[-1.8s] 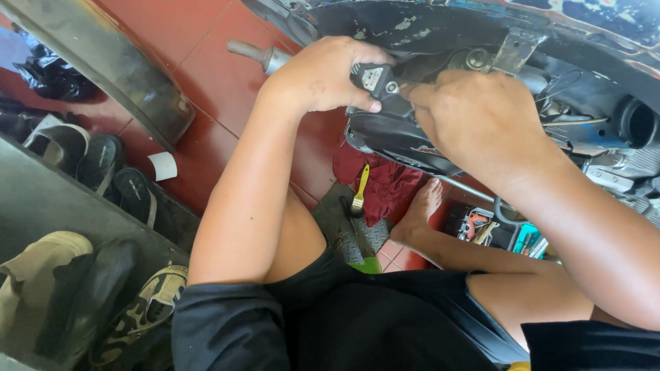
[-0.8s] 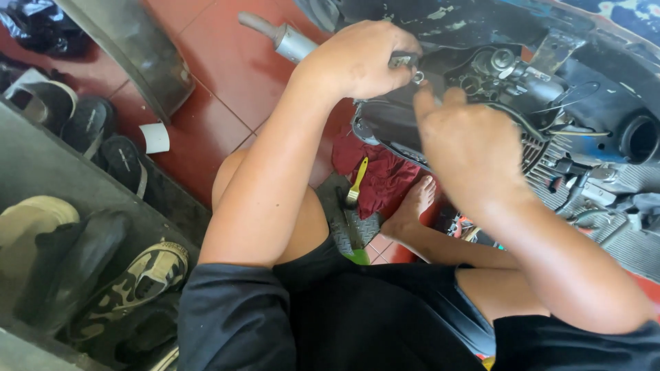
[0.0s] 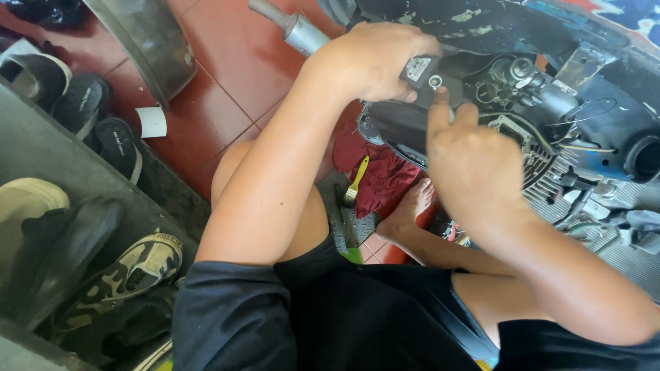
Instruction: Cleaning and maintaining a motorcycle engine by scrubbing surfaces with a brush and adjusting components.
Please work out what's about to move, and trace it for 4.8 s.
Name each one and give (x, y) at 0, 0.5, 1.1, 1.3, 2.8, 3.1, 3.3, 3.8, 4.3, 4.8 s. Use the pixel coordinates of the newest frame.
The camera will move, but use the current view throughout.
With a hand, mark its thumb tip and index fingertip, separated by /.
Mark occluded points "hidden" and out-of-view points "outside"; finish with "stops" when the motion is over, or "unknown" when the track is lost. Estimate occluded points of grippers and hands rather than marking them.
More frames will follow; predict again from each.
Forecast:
small metal wrench: (437, 87) (438, 88) (434, 87) (436, 85) (441, 85) (437, 80) (442, 81) (459, 86) (434, 85) (436, 83)
left hand: (400, 95)/(434, 51) (399, 99)/(429, 60) (395, 97)/(422, 58) (385, 98)/(426, 50) (385, 8)/(366, 5) (388, 95)/(424, 45) (390, 90)/(423, 50) (391, 93)/(419, 51) stops
right hand: (454, 127)/(451, 83) (465, 123)/(455, 82) (454, 114)/(453, 86) (450, 124)/(450, 84) (461, 126)/(452, 82) (463, 120)/(451, 77) (474, 106)/(456, 80) (480, 102)/(475, 80) (455, 121)/(446, 80) (468, 116)/(451, 85)

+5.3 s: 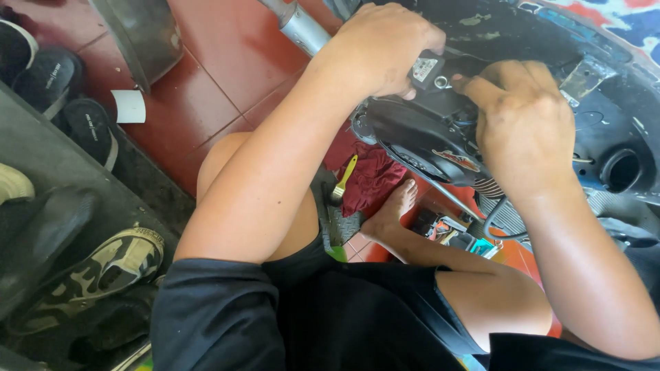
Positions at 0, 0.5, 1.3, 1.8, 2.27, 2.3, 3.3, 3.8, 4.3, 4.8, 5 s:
yellow-handled paint brush: (344, 179) (344, 179) (344, 179) (335, 175) (379, 195) (398, 199) (623, 74) (579, 140) (541, 166) (619, 146) outside
small metal wrench: (448, 85) (471, 176) (371, 187) (360, 181) stops
left hand: (396, 91)/(430, 48) (414, 94)/(439, 59) (443, 125)/(473, 98) (452, 122)/(470, 102) (477, 88)/(498, 60) (480, 83)/(502, 53) (530, 33)/outside (508, 74)/(525, 47) (415, 70)/(438, 41) (422, 79)/(439, 49) (426, 107)/(451, 54)
right hand: (486, 97)/(461, 80) (470, 179)/(465, 165) (341, 185)/(344, 177) (327, 191)/(341, 181) (353, 202)/(356, 191) (365, 204)/(367, 191) (504, 107)/(505, 109) (485, 114)/(494, 121) (457, 167)/(458, 155) (519, 146)/(528, 132) (562, 126)/(569, 102)

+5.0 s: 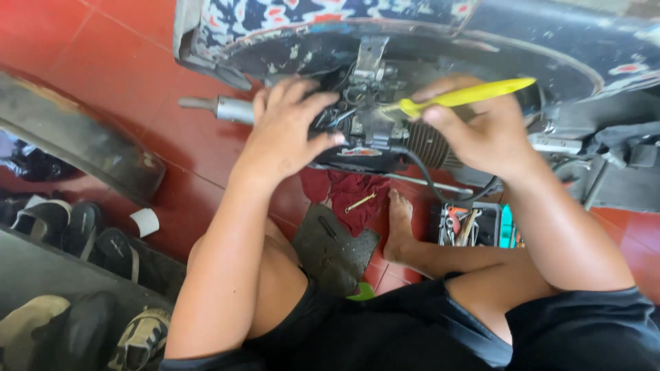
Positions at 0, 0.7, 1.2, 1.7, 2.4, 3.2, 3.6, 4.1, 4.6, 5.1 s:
yellow-handled paint brush: (445, 100) (405, 127) (345, 144) (348, 128) (395, 119) (426, 86) (409, 88) (425, 95) (426, 96) (404, 94)
left hand: (338, 143)/(334, 97) (316, 148)/(325, 90) (315, 139)/(320, 98) (317, 136)/(321, 94) (342, 143)/(348, 98) (354, 156)/(361, 111) (358, 158)/(363, 113) (360, 159)/(362, 112) (363, 160)/(361, 111) (369, 161)/(361, 109)
right hand: (426, 116)/(420, 96) (403, 131)/(413, 119) (340, 157)/(341, 145) (346, 133)/(346, 123) (380, 124)/(378, 116) (414, 89)/(414, 73) (401, 89)/(405, 81) (410, 83)/(407, 70) (417, 90)/(409, 76) (394, 93)/(417, 95)

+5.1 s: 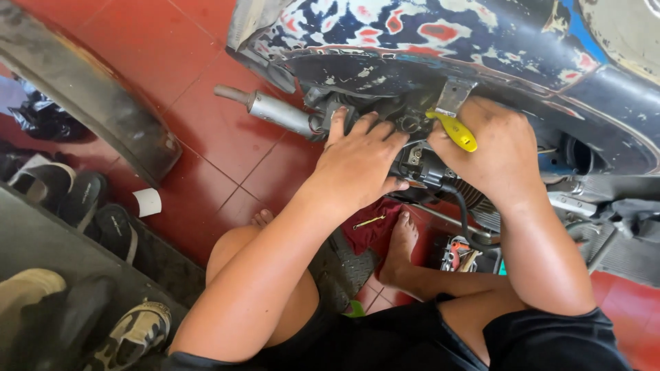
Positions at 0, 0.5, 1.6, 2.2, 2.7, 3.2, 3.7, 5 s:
yellow-handled paint brush: (452, 129) (451, 157) (408, 109) (398, 116) (428, 145) (400, 117) hidden (406, 112)
left hand: (397, 186)/(400, 133) (408, 162)/(425, 126) (413, 110)/(397, 106) (408, 139)/(398, 120) (421, 136)/(415, 124) (356, 172)/(370, 129) (359, 173)/(372, 128) (362, 175)/(373, 130)
right hand: (441, 126)/(466, 133) (427, 148)/(441, 133) (554, 182)/(555, 178) (539, 179)/(549, 162) (421, 147)/(437, 136) (408, 135)/(415, 116) (438, 151)/(431, 130) (414, 149)/(416, 141)

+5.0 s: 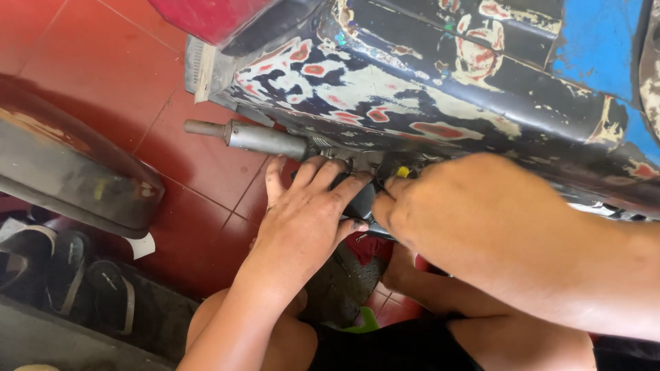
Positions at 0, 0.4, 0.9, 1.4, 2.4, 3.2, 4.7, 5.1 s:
yellow-handled paint brush: (402, 172) (369, 221) (378, 222) (403, 222) hidden (391, 187) (449, 294) (394, 206)
left hand: (355, 229)/(363, 177) (355, 227)/(362, 179) (357, 230)/(360, 183) (361, 232)/(365, 178) (359, 229)/(365, 179) (361, 228)/(364, 180) (422, 274)/(430, 253) (418, 238)/(411, 208)
right hand: (416, 220)/(417, 208) (403, 215)/(394, 211) (420, 233)/(404, 222) (422, 225)/(417, 219) (433, 233)/(413, 219) (412, 218)/(413, 217) (456, 333)/(563, 279) (367, 244)/(360, 227)

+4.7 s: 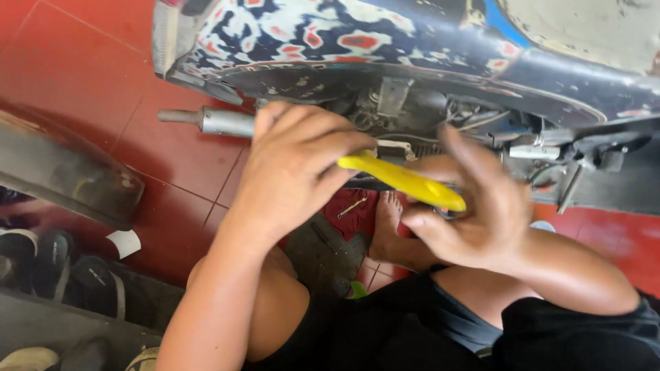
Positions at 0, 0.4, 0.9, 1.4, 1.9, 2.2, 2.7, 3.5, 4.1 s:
yellow-handled paint brush: (392, 177) (348, 129) (387, 149) (434, 169) (456, 139) (445, 136) (462, 123) (441, 120) (450, 125)
left hand: (370, 165)/(373, 146) (371, 153)/(363, 131) (358, 152)/(371, 128) (383, 161)/(404, 122) (340, 170)/(336, 124) (337, 170)/(338, 129) (341, 173)/(335, 125) (342, 169)/(334, 127) (345, 171)/(334, 133)
right hand: (402, 210)/(455, 128) (354, 230)/(346, 215) (334, 251)/(336, 240) (427, 189)/(432, 165) (448, 154)/(459, 137) (438, 154)/(446, 131) (457, 124)/(468, 114) (442, 125)/(449, 114) (445, 130)/(453, 119)

